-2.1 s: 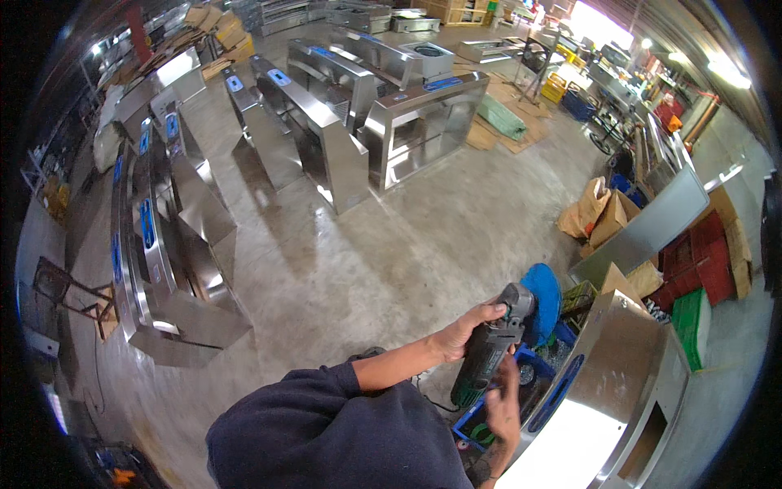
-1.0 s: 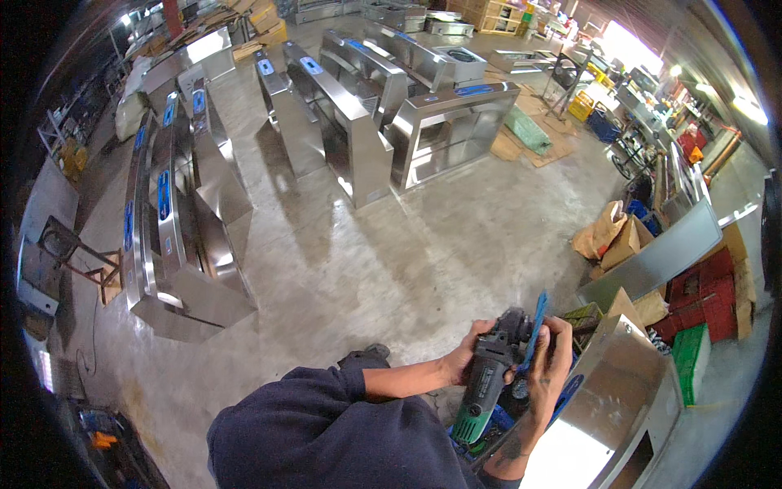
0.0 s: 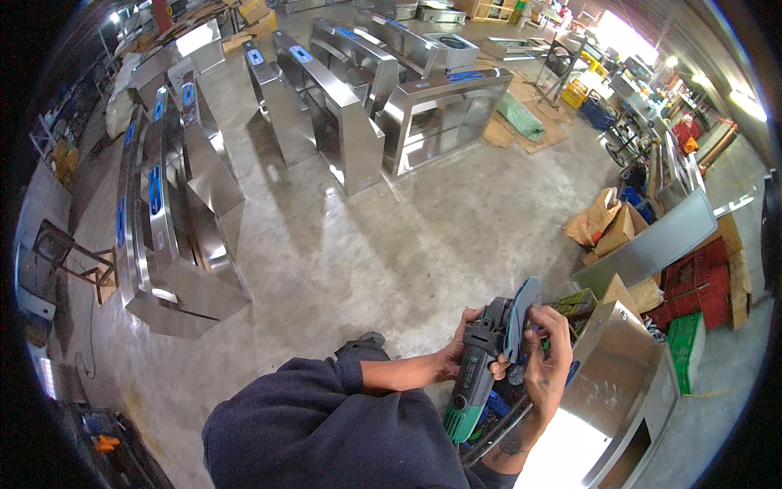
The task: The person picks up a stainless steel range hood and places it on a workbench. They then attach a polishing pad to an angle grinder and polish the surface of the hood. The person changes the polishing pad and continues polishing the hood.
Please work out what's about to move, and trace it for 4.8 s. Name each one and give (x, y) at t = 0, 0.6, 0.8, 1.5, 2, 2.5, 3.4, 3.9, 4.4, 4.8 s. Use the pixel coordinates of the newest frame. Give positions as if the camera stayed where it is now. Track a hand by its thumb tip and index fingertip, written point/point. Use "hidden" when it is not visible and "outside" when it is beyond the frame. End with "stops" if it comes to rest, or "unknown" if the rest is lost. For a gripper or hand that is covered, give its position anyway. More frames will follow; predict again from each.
green and black angle grinder: (477, 367) (475, 367) (474, 366) (443, 373) (456, 351) (446, 322) (453, 320) (451, 322) (449, 334) (445, 359)
blue polishing pad: (523, 319) (518, 314) (515, 313) (513, 307) (526, 354) (473, 408) (481, 416) hidden hidden hidden
grey polishing disc: hidden hidden hidden hidden hidden hidden hidden hidden (479, 397) (500, 369)
left hand: (476, 301)/(511, 339) (472, 300)/(509, 333) (468, 299)/(508, 330) (448, 292)/(492, 301) (466, 300)/(489, 327) (460, 305)/(469, 305) (462, 305)/(473, 306) (464, 301)/(472, 315) (468, 309)/(481, 330) (485, 346)/(475, 375)
right hand: (532, 330)/(535, 315) (528, 328)/(530, 310) (536, 320)/(538, 304) (484, 334)/(532, 305) (517, 362)/(529, 362) (469, 409)/(469, 413) (460, 426)/(464, 423) (461, 430)/(464, 427) (480, 403)/(487, 406) (508, 378)/(517, 375)

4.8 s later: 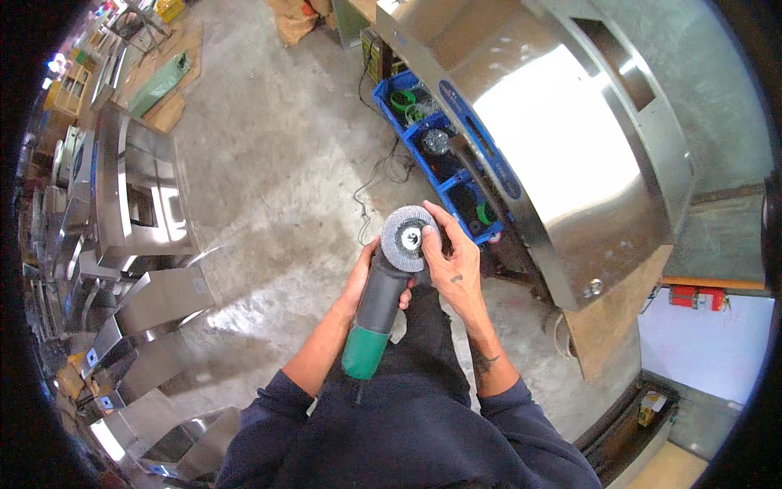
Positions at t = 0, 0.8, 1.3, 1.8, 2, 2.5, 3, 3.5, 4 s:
green and black angle grinder: (379, 306) (343, 365) (333, 370) (347, 364) (348, 367) (348, 376) stops
grey polishing disc: (409, 238) (392, 324) (380, 328) (395, 314) (396, 316) (399, 325) (395, 333) (396, 333) (400, 339)
left hand: (372, 237)/(411, 262) (358, 290)/(403, 330) (347, 298)/(391, 337) (358, 295)/(395, 331) (360, 299)/(396, 331) (361, 307)/(397, 341) (360, 312)/(396, 344) stops
right hand: (427, 231)/(429, 207) (415, 317)/(420, 279) (402, 323)/(413, 277) (423, 344)/(420, 328) (409, 347)/(399, 335) (422, 357)/(398, 335) (418, 359)/(397, 344) (408, 363)/(406, 346) (409, 368)/(424, 363)

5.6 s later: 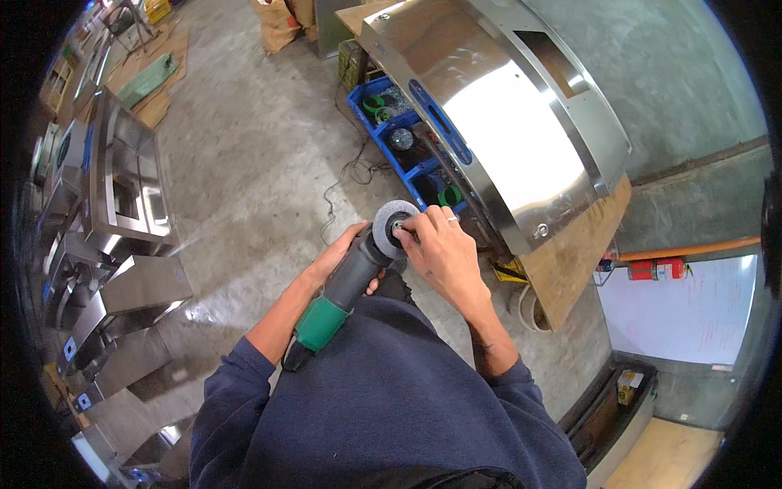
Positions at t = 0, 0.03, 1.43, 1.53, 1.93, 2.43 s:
green and black angle grinder: (345, 286) (345, 283) (358, 273) (375, 277) (459, 260) (568, 262)
grey polishing disc: (396, 229) (396, 226) (416, 230) (431, 240) (510, 242) (595, 248)
left hand: (363, 221)/(386, 256) (362, 218)/(385, 254) (369, 202)/(395, 191) (393, 212)/(413, 198) (498, 187)/(501, 209) (576, 242)/(567, 245)
right hand: (402, 232)/(417, 231) (405, 228)/(417, 225) (429, 241)/(420, 228) (449, 239)/(437, 231) (532, 281)/(522, 240) (548, 280)/(547, 280)

